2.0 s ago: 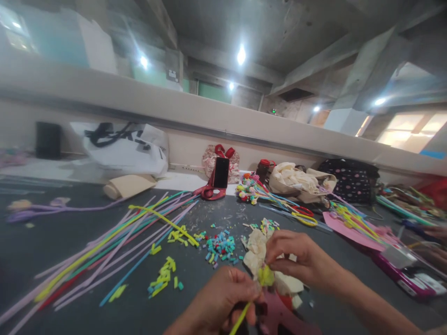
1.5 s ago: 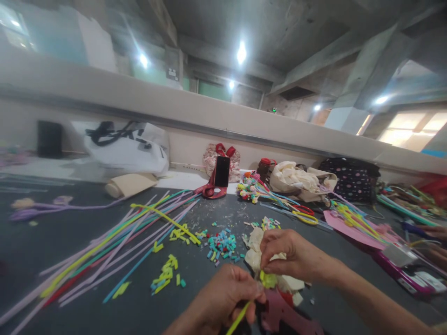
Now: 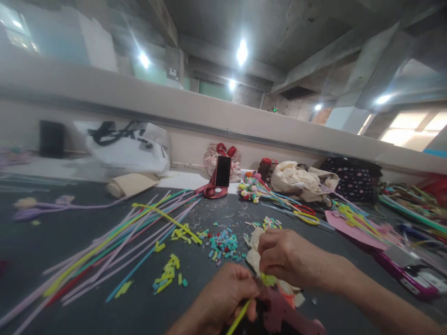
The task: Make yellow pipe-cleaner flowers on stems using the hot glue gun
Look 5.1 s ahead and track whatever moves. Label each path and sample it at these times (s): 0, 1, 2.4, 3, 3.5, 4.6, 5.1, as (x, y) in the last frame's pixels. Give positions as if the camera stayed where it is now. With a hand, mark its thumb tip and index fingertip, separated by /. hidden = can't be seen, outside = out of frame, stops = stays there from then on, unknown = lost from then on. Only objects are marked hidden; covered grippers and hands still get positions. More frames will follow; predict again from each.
yellow pipe-cleaner flower on stem: (261, 285) (256, 265) (247, 250) (242, 242) (248, 240) (241, 254) (244, 259)
left hand: (259, 294)/(262, 308) (263, 268)/(256, 281) (253, 253)/(249, 269) (241, 246)/(246, 250) (244, 249)/(241, 243) (242, 248)/(238, 234) (242, 257)/(240, 235)
right hand: (262, 268)/(273, 282) (277, 256)/(267, 233) (256, 263)/(252, 234) (241, 266)/(235, 274) (253, 256)/(253, 268) (254, 271)/(252, 280) (249, 287)/(254, 297)

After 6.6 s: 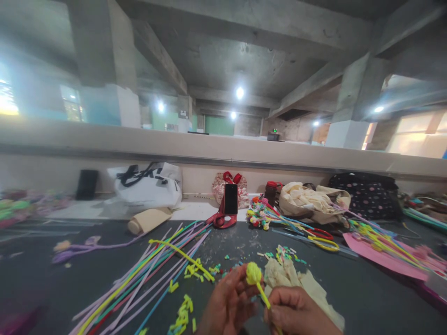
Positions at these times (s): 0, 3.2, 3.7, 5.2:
yellow pipe-cleaner flower on stem: (259, 286) (237, 282) (227, 303) (189, 276)
left hand: (241, 270)/(251, 269) (233, 265)/(237, 264) (229, 301)/(229, 314) (194, 255)/(198, 257)

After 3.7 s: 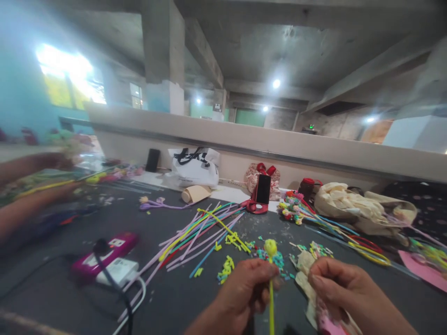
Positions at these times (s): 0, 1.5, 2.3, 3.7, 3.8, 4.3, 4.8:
yellow pipe-cleaner flower on stem: (271, 265) (236, 237) (284, 269) (305, 281) (307, 281) (306, 284) (305, 295)
pink hot glue gun: (327, 318) (327, 318) (327, 318) (327, 318) (327, 318) (327, 318) (344, 334)
short yellow pipe-cleaner piece: hidden hidden (303, 275) (315, 290) (316, 289) (316, 290) hidden
left hand: (274, 263)/(272, 274) (241, 223)/(242, 226) (292, 263)/(289, 274) (314, 283)/(309, 300) (315, 283)/(309, 299) (315, 285)/(310, 300) (314, 297)/(311, 305)
right hand: (305, 278)/(312, 293) (244, 260)/(240, 263) (305, 278)/(305, 284) (319, 292)/(314, 294) (319, 290)/(314, 294) outside outside

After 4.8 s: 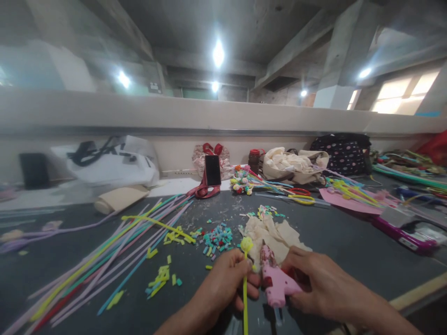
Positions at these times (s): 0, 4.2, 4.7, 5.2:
yellow pipe-cleaner flower on stem: (246, 263) (236, 254) (236, 254) (230, 249)
pink hot glue gun: (276, 282) hidden hidden (272, 272)
left hand: (253, 262)/(251, 269) (238, 267)/(240, 266) (238, 267)/(240, 268) (235, 255)/(235, 259)

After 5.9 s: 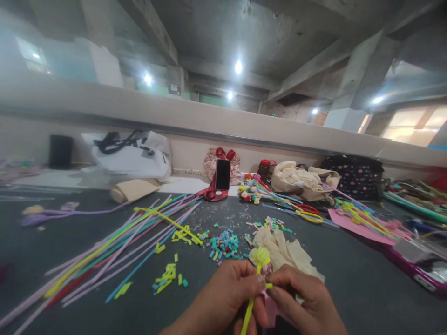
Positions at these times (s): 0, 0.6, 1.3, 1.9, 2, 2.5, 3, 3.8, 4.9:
yellow pipe-cleaner flower on stem: (258, 271) (258, 276) (268, 293) (266, 296) (267, 296) (266, 296) (263, 278) (272, 295) (234, 239)
left hand: (271, 273)/(268, 300) (268, 282)/(268, 304) (264, 309)/(263, 323) (263, 311)/(263, 326) (264, 312)/(263, 329) (264, 312)/(264, 325) (263, 287)/(261, 302) (272, 300)/(264, 325) (235, 239)/(241, 249)
right hand: (271, 292)/(266, 296) (273, 294)/(267, 297) (281, 289)/(281, 300) (277, 295)/(278, 308) (277, 293)/(278, 308) (274, 290)/(274, 301) (292, 276)/(280, 261) (273, 326)/(266, 291) (251, 263)/(244, 271)

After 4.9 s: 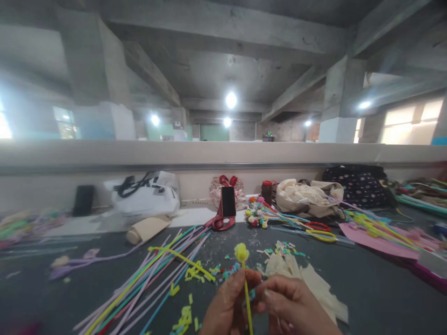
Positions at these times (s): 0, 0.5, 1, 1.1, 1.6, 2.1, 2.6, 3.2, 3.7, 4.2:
yellow pipe-cleaner flower on stem: (244, 271) (254, 271) (267, 275) (267, 274) (233, 270) (226, 268) (285, 318) stops
left hand: (244, 271)/(252, 280) (251, 279)/(255, 272) (236, 264)/(243, 262) (251, 277)/(254, 275) (233, 261)/(231, 263) (229, 259)/(230, 269) outside outside outside outside
right hand: (262, 294)/(258, 305) (259, 296)/(268, 311) (274, 305)/(282, 322) (272, 303)/(282, 320) outside (307, 279)/(317, 297) outside/(274, 295) outside/(279, 318) outside/(273, 302) outside/(276, 312)

